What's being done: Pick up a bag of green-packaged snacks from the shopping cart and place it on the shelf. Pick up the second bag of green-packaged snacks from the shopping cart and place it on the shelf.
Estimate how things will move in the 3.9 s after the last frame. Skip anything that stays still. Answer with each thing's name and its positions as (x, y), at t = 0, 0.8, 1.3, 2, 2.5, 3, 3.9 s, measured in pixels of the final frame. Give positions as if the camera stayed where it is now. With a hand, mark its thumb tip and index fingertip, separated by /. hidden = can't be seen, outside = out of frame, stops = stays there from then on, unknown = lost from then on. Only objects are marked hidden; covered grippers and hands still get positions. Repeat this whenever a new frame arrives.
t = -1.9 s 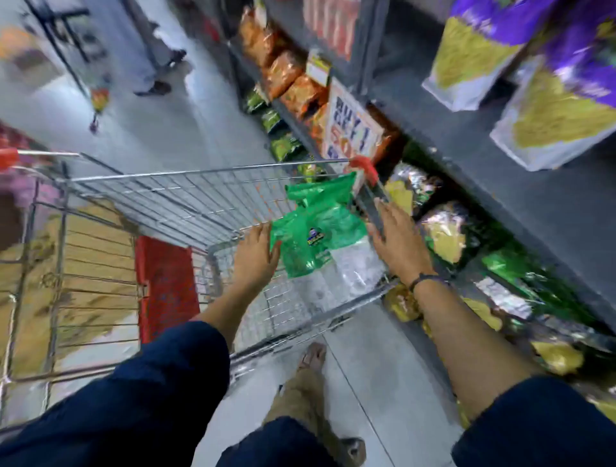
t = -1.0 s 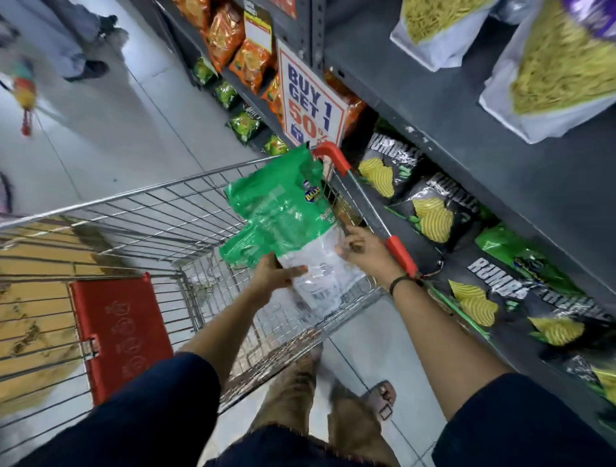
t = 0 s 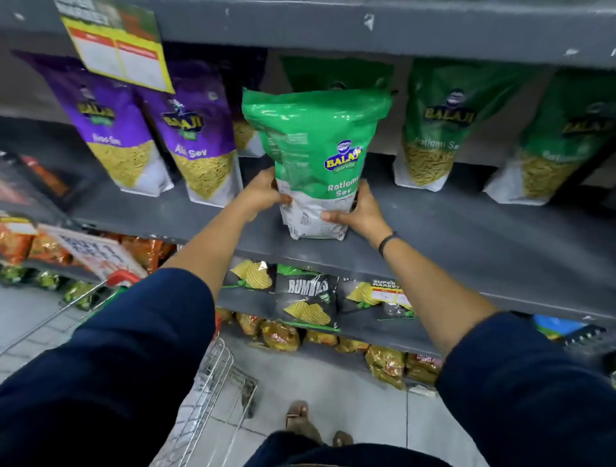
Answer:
green Balaji Ratlami Sev bag: (318, 164) (317, 163) (320, 152) (311, 151) stops
green Balaji Ratlami Sev bag: (99, 392) (99, 392) (99, 392) (99, 392) (99, 392) (135, 388) (129, 265)
left hand: (289, 207)/(289, 179) (277, 192)/(292, 191) (284, 181)/(288, 181) (257, 193)/(270, 195) (22, 348)/(52, 344) (143, 423)/(124, 421) (134, 310)/(112, 288)
right hand: (319, 219)/(344, 187) (347, 193)/(349, 191) (357, 178)/(349, 181) (359, 203)/(350, 213) (149, 268)/(155, 275) (149, 388)/(161, 360) (171, 282)/(175, 262)

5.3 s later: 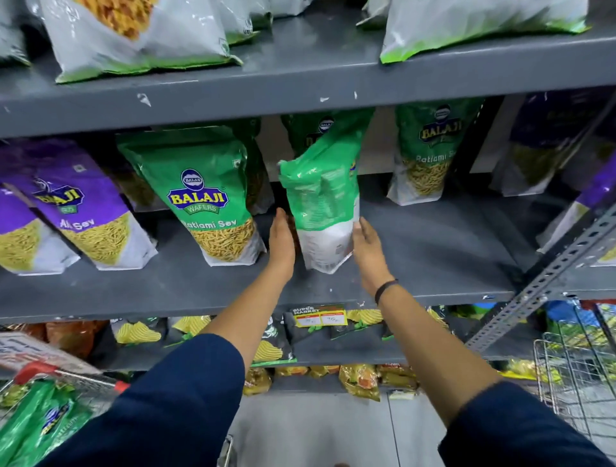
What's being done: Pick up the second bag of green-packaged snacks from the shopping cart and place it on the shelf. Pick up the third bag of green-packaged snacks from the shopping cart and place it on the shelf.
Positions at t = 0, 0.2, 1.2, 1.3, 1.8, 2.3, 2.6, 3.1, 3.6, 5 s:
green Balaji Ratlami Sev bag: (324, 197) (324, 197) (340, 181) (337, 181) (346, 182) stops
green Balaji Ratlami Sev bag: (40, 424) (40, 424) (40, 424) (40, 424) (40, 424) (40, 424) (45, 454) outside outside (457, 193)
left hand: (284, 204)/(289, 212) (295, 211)/(312, 216) (305, 217)/(306, 221) (304, 221)/(305, 224) (119, 313)/(139, 307) outside outside outside (26, 466)/outside (447, 240)/(417, 219)
right hand: (353, 223)/(357, 219) (356, 226)/(347, 228) (365, 220)/(356, 221) (365, 216)/(357, 219) (222, 283)/(223, 277) (13, 444)/(28, 417) (79, 458)/(99, 420) outside/(59, 424) outside/(57, 356) (463, 234)/(482, 204)

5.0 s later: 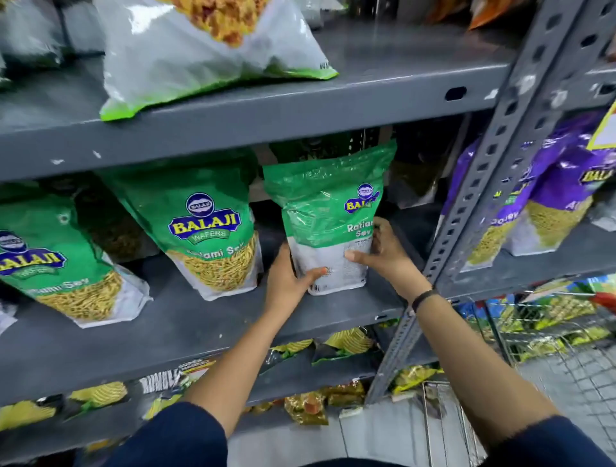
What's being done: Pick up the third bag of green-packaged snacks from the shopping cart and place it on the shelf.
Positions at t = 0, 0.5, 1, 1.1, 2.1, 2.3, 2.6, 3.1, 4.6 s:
green Balaji Ratlami Sev bag: (202, 226) (202, 226) (202, 226) (202, 226) (202, 226) (202, 226) (202, 226) (209, 230) (224, 224)
green Balaji Ratlami Sev bag: (329, 220) (328, 222) (330, 217) (334, 216) (330, 205) (336, 207) stops
left hand: (328, 267)/(302, 247) (278, 242)/(286, 239) (313, 244)/(313, 246) (300, 238)/(298, 240) (305, 239)/(300, 242) (284, 273)/(289, 271) (183, 297)/(187, 301) (185, 262)/(193, 253) (25, 303)/(60, 297)
right hand: (343, 260)/(359, 226) (355, 245)/(361, 239) (353, 235)/(344, 238) (370, 232)/(362, 233) (371, 226)/(359, 228) (369, 254)/(359, 272) (267, 294)/(276, 274) (233, 288)/(257, 254) (101, 327)/(137, 284)

